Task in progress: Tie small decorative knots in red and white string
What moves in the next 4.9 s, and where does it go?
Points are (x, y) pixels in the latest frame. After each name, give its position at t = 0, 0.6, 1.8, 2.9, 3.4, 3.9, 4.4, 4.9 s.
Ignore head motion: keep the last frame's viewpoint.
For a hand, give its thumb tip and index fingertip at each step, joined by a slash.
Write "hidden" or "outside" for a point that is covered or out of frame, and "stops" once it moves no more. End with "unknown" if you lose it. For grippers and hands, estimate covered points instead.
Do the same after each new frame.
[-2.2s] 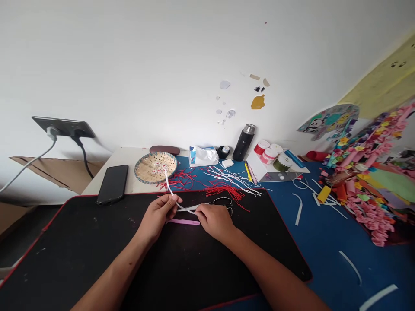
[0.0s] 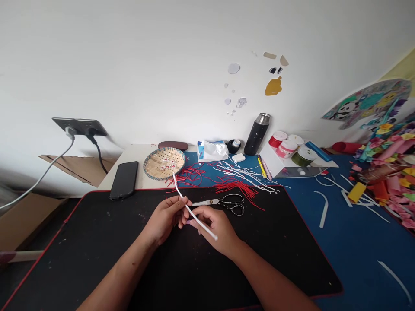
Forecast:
white ribbon string: (189, 209) (195, 217) (192, 222) (194, 219) (191, 220) (193, 226) (193, 221) (191, 208)
left hand: (190, 197)/(191, 204) (195, 202)/(195, 211) (195, 204)/(194, 212) (194, 204)/(192, 214) (192, 204)/(190, 215) (196, 208)/(193, 216) (194, 206)/(191, 214) (199, 213)/(195, 221)

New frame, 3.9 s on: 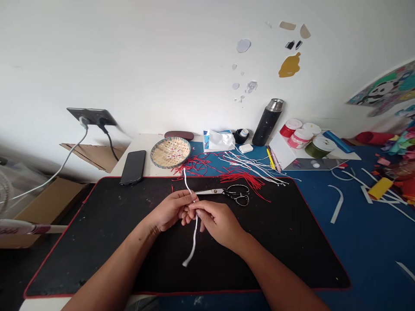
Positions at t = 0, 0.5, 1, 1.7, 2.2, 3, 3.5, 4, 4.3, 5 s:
white ribbon string: (196, 213) (196, 208) (194, 196) (192, 193) (192, 192) (192, 194) (198, 196) stops
left hand: (199, 196)/(195, 203) (196, 194)/(194, 202) (201, 201)/(198, 209) (198, 194)/(199, 197) (189, 186)/(194, 186) (190, 187)/(191, 188) (202, 198)/(200, 201) (198, 194)/(196, 197) (194, 192)/(194, 195) (193, 190)/(190, 194)
right hand: (198, 210)/(186, 210) (197, 209)/(188, 206) (196, 208)/(193, 211) (198, 205)/(197, 209) (200, 205)/(198, 201) (199, 206)/(196, 203) (199, 201)/(199, 209) (204, 200)/(201, 207) stops

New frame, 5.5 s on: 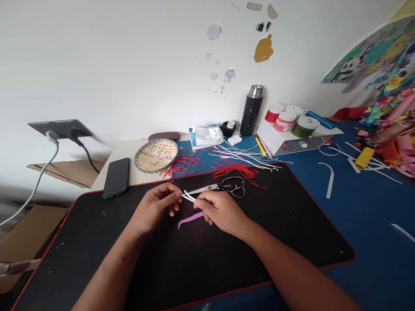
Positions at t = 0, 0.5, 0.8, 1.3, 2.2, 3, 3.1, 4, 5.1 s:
left hand: (185, 194)/(180, 197) (181, 186)/(186, 195) (185, 191)/(188, 192) (186, 195)/(184, 203) (185, 192)/(179, 201) (182, 193)/(184, 197) (183, 193)/(185, 199) (189, 196)/(185, 204) (192, 195)/(189, 205)

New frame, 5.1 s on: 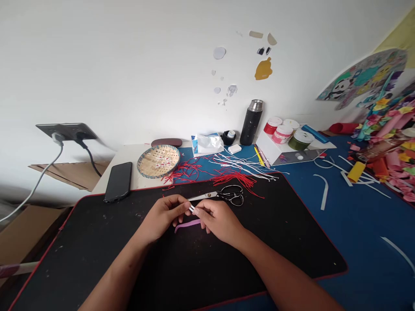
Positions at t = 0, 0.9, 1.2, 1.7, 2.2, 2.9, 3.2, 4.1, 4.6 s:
white ribbon string: (192, 208) (189, 202) (189, 201) (185, 200) (182, 198) stops
left hand: (193, 202)/(190, 211) (188, 198)/(192, 200) (195, 203)/(196, 208) (193, 202)/(194, 201) (188, 198)/(191, 200) (193, 203)/(195, 202) (194, 204)/(196, 204) (190, 202)/(192, 202) (190, 201)/(191, 201)

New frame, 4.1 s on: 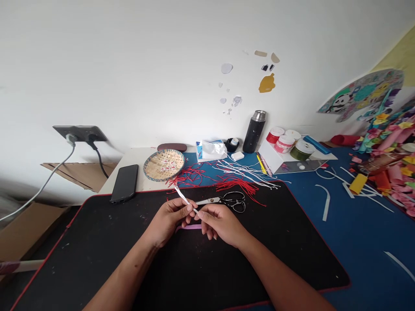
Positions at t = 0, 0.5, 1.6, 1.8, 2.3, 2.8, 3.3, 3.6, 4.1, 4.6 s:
left hand: (195, 206)/(196, 206) (195, 204)/(195, 205) (197, 207)/(198, 207) (195, 205)/(196, 204) (191, 203)/(193, 201) (179, 194)/(179, 192) (176, 191)/(179, 193) (173, 188)/(177, 189) (188, 200)/(190, 200) (182, 192)/(186, 195)

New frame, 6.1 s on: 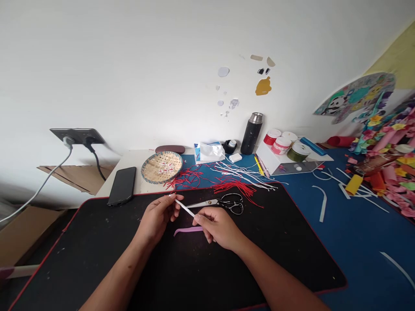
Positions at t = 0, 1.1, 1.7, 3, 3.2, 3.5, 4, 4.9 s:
left hand: (178, 194)/(183, 197) (182, 197)/(186, 198) (171, 191)/(178, 191) (170, 189)/(175, 193) (180, 196)/(186, 197) (185, 202)/(188, 201) (181, 199)/(186, 200) (194, 211)/(192, 211)

